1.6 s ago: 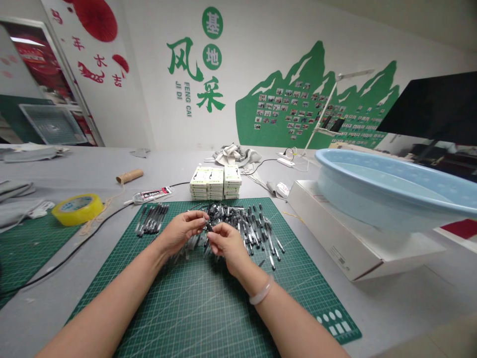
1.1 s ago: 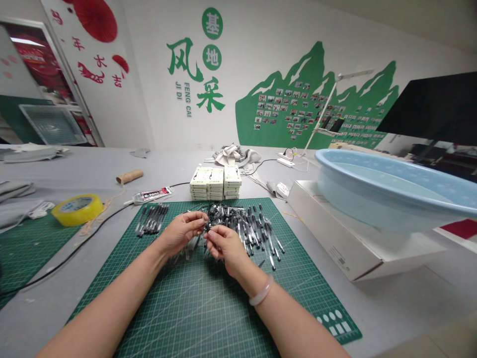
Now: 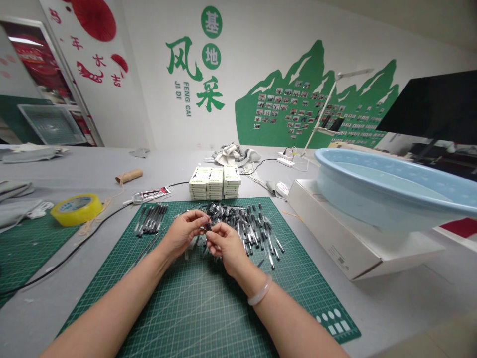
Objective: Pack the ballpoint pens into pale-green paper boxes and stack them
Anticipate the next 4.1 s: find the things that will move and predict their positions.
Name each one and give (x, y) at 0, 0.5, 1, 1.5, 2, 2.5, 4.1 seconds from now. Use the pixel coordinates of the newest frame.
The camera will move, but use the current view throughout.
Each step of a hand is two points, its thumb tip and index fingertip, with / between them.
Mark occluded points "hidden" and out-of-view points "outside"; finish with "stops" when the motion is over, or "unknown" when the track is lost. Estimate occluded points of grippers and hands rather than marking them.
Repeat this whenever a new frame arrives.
black ballpoint pen: (206, 229) (205, 227) (205, 224) (174, 218) (176, 218) (177, 220) hidden
left hand: (208, 219)/(208, 220) (206, 220)/(207, 221) (201, 216)/(208, 214) (172, 219)/(171, 221) (175, 222)/(174, 225) (179, 222)/(178, 224) (146, 212)/(141, 211)
right hand: (208, 232)/(212, 235) (209, 231)/(204, 237) (208, 231)/(205, 237) (215, 224)/(213, 229) (212, 227)/(212, 232) (214, 226)/(212, 230) (220, 226)/(219, 222)

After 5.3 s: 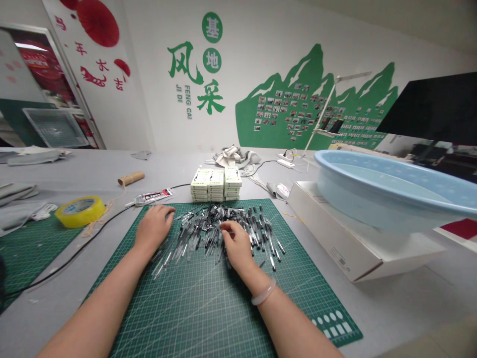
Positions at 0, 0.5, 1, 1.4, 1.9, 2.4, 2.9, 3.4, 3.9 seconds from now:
left hand: (173, 214)/(176, 212) (197, 233)/(200, 232) (197, 234)/(198, 234) (199, 233)/(198, 234) (197, 232)/(195, 234) (194, 234)/(193, 237) (195, 207)/(196, 209) (192, 201)/(195, 205) (192, 201)/(196, 205)
right hand: (225, 232)/(219, 227) (237, 227)/(229, 224) (224, 238)/(228, 231) (230, 235)/(230, 232) (234, 237)/(232, 235) (226, 236)/(226, 235) (212, 246)/(206, 240) stops

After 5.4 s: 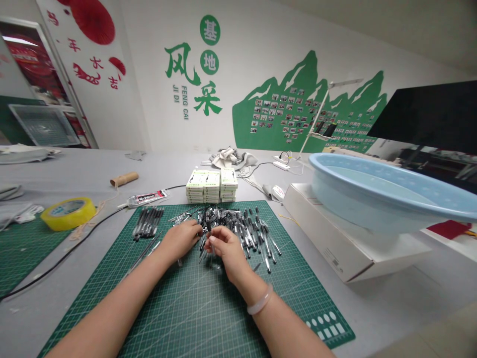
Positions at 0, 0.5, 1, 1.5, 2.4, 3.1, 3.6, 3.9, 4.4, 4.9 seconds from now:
black ballpoint pen: (209, 244) (208, 240) (206, 238) (204, 233) (206, 232) (202, 219) (152, 213) (152, 214) hidden hidden
left hand: (199, 235)/(200, 238) (193, 215)/(193, 212) (198, 223)/(198, 221) (199, 226)/(201, 225) (204, 228)/(208, 223) (206, 224)/(210, 222) (157, 217)/(152, 214) (158, 218)/(153, 217) (185, 228)/(186, 228) (206, 234)/(205, 235)
right hand: (210, 239)/(211, 236) (210, 240)/(210, 237) (211, 241)/(208, 238) (208, 237)/(205, 239) (210, 235)/(205, 242) (206, 238)/(204, 242) (211, 236)/(210, 235) (214, 234)/(213, 233) (234, 227)/(231, 225) (231, 232)/(231, 230)

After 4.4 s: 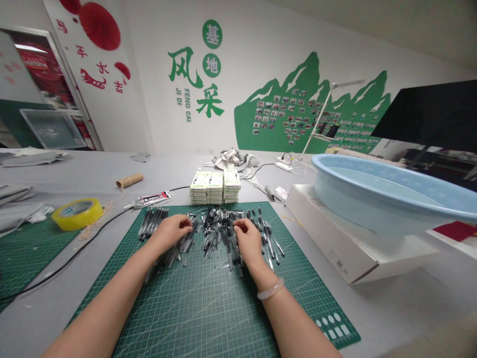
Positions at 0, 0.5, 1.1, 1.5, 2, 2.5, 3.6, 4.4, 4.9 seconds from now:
black ballpoint pen: hidden hidden hidden hidden (214, 245) (212, 242) (222, 230) stops
left hand: (190, 228)/(191, 228) (211, 234)/(210, 235) (216, 238)/(214, 237) (214, 237)/(213, 240) (195, 207)/(193, 207) (194, 206)/(192, 207) (205, 227)/(205, 229) (186, 226)/(189, 227) (198, 229)/(197, 231)
right hand: (237, 228)/(234, 226) (235, 233)/(235, 231) (234, 238)/(232, 234) (231, 239)/(231, 236) (215, 240)/(212, 238) (215, 241)/(212, 239) (224, 229)/(223, 228) stops

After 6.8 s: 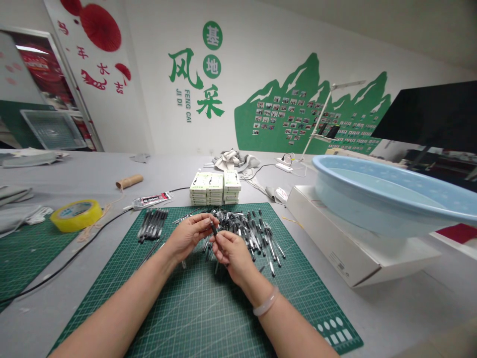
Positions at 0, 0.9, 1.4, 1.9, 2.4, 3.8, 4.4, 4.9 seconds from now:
black ballpoint pen: (214, 230) (214, 232) (217, 227) (145, 206) (148, 217) hidden hidden hidden
left hand: (212, 220)/(216, 220) (212, 220)/(213, 221) (217, 228)/(220, 224) (152, 209)/(150, 208) (154, 216)/(149, 218) (214, 245)/(215, 245) (215, 253)/(213, 251) (204, 244)/(204, 247)
right hand: (217, 234)/(213, 241) (216, 235)/(212, 241) (220, 232)/(215, 233) (227, 230)/(227, 232) (228, 230)/(227, 232) (230, 228)/(232, 230) (229, 244)/(225, 242) (230, 242)/(227, 241)

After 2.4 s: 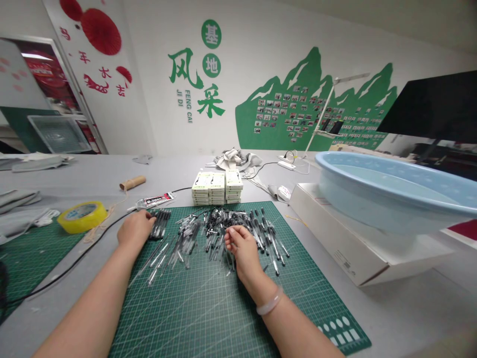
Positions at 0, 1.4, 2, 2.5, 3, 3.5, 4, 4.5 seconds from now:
left hand: (157, 217)/(152, 219) (216, 245)/(218, 245) (218, 253)/(216, 251) (207, 244)/(206, 247) (204, 238)/(204, 239) (206, 237)/(206, 238) (211, 235)/(216, 232) (206, 234)/(211, 230)
right hand: (230, 229)/(229, 232) (232, 228)/(234, 229) (231, 243)/(227, 241) (232, 242)/(229, 241) (231, 242)/(227, 241) stops

